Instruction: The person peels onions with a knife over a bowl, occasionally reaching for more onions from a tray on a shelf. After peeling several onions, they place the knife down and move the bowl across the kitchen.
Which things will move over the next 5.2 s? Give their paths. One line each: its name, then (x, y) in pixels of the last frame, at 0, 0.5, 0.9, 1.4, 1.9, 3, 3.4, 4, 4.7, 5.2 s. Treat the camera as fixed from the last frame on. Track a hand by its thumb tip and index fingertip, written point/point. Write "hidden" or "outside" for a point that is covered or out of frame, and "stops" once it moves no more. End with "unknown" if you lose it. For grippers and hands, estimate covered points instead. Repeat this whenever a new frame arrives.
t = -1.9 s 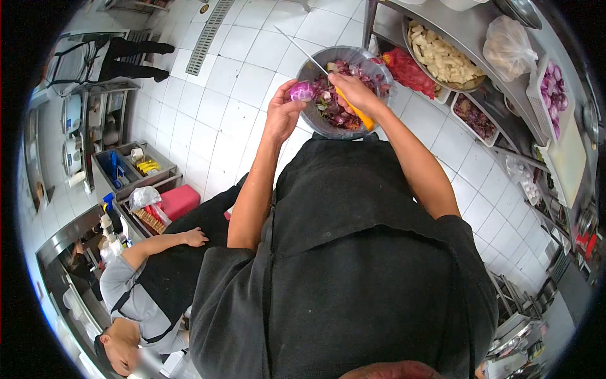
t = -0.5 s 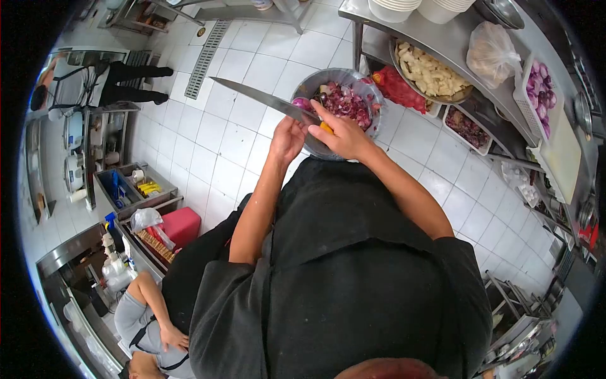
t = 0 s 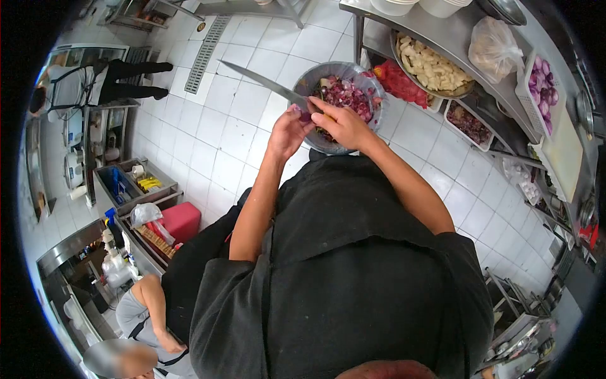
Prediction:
long knife with yellow handle: (287, 94) (314, 91) (331, 108) (357, 115) (442, 177) (443, 255) (435, 260) (459, 245) (494, 170) (482, 149)
peeled purple onion: (300, 113) (302, 116) (292, 131) (303, 145) (345, 136) (544, 138) (558, 110) hidden hidden hidden
left hand: (296, 110)/(307, 102) (294, 120)/(308, 105) (284, 134)/(295, 121) (295, 145)/(302, 139) (349, 132)/(351, 126) (548, 149)/(546, 127) (566, 112)/(563, 108) (559, 88)/(555, 71) (513, 113)/(518, 99) (508, 106)/(511, 97)
right hand: (317, 117)/(316, 99) (325, 100)/(318, 96) (337, 119)/(342, 109) (362, 134)/(369, 118) (433, 188)/(440, 182) (441, 252)/(438, 254) (431, 256)/(427, 258) (457, 241)/(454, 245) (494, 169)/(490, 170) (488, 142)/(485, 142)

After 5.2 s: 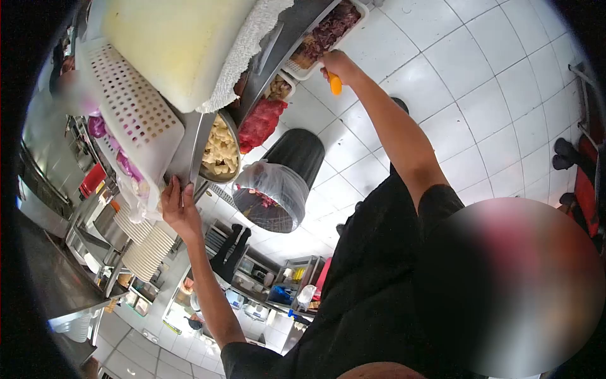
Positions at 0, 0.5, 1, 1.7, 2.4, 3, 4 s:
long knife with yellow handle: (329, 72) (317, 92) (314, 187) (278, 272) (271, 293) (272, 292) (260, 276)
red onion with dark skin: hidden hidden hidden (248, 225) (251, 236) (246, 246) (237, 246)
left hand: (188, 186)/(175, 176) (186, 186)/(174, 178) (191, 196)/(174, 187) (239, 230)/(246, 219) (243, 235)/(247, 234) (255, 248)/(251, 240) (232, 251)/(234, 241)
right hand: (316, 56)/(319, 59) (310, 84)/(310, 85) (315, 200)/(319, 188) (297, 279)/(293, 270) (288, 295)/(283, 291) (294, 296)/(286, 291) (284, 288)/(274, 281)

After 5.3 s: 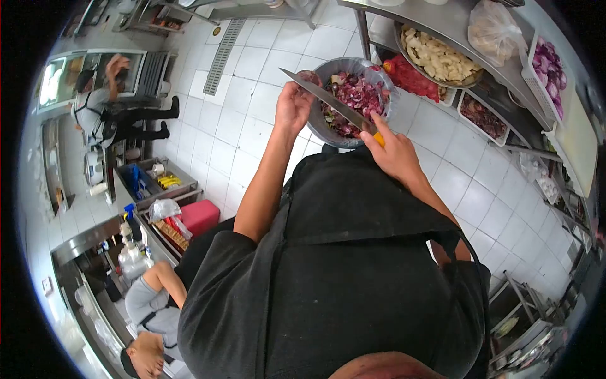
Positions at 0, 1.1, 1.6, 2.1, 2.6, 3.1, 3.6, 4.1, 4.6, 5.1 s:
long knife with yellow handle: (337, 105) (289, 83) (277, 84) (282, 80) (298, 84) (305, 77) (317, 86) (329, 83) (325, 86) (328, 82)
red onion with dark skin: (306, 81) (299, 97) (292, 100) (290, 96) (297, 101) (290, 95) (283, 97) (299, 94) (318, 88) (324, 88)
left hand: (297, 82)/(309, 75) (301, 92)/(310, 85) (293, 93)/(304, 88) (293, 97)/(299, 86) (292, 104)/(301, 95) (282, 100)/(292, 92) (272, 97)/(282, 90) (288, 94)/(298, 82) (323, 84)/(327, 77) (328, 80)/(333, 76)
right hand: (367, 135)/(376, 114) (306, 105)/(325, 86) (295, 105)/(310, 84) (292, 100)/(306, 88) (307, 89)/(316, 108) (312, 81)/(321, 100) (317, 86)/(320, 96) (330, 88)/(340, 86) (338, 112)/(354, 101) (338, 107)/(354, 95)

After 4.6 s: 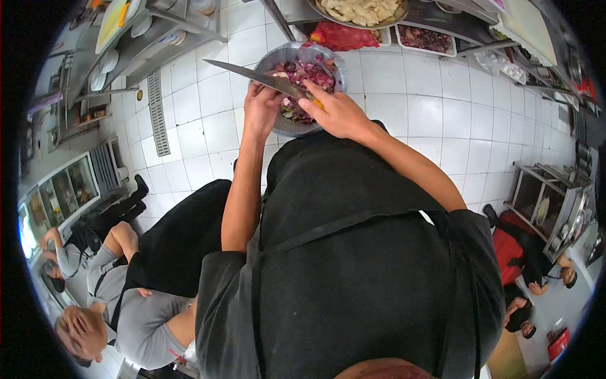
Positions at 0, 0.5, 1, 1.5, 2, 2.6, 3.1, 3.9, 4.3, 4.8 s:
long knife with yellow handle: (276, 84) (278, 78) (291, 73) (293, 73) (300, 70) (321, 75) (339, 80) (327, 64) (318, 67) (301, 60)
red onion with dark skin: (270, 90) (275, 87) (284, 87) (283, 84) (292, 85) (300, 85) (329, 99) (297, 78) (283, 78) (281, 73)
left hand: (272, 83)/(272, 75) (275, 77)/(278, 71) (287, 86)/(282, 75) (285, 75)/(280, 73) (294, 77)/(287, 73) (304, 84)/(300, 77) (323, 101)/(325, 89) (289, 76)/(297, 70) (276, 75)/(283, 70) (275, 73)/(279, 66)
right hand: (305, 103)/(312, 84) (302, 98)/(309, 78) (309, 86)/(314, 72) (312, 89)/(315, 75) (319, 87)/(320, 74) (321, 86)/(319, 95) (333, 77)/(345, 99) (334, 67)/(332, 87) (320, 65)/(319, 83) (304, 58)/(304, 72)

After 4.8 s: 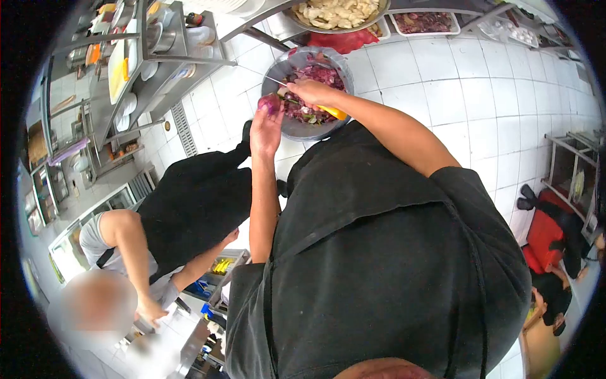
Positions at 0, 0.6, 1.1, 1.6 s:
long knife with yellow handle: (287, 86) (265, 93) (265, 96) (282, 107)
left hand: (264, 107)/(268, 98) (264, 97)/(268, 90) (274, 104)/(275, 97) (270, 117)/(270, 105)
right hand: (288, 85)/(294, 95) (284, 100)/(287, 85) (279, 104)/(289, 94) (274, 105)/(285, 113)

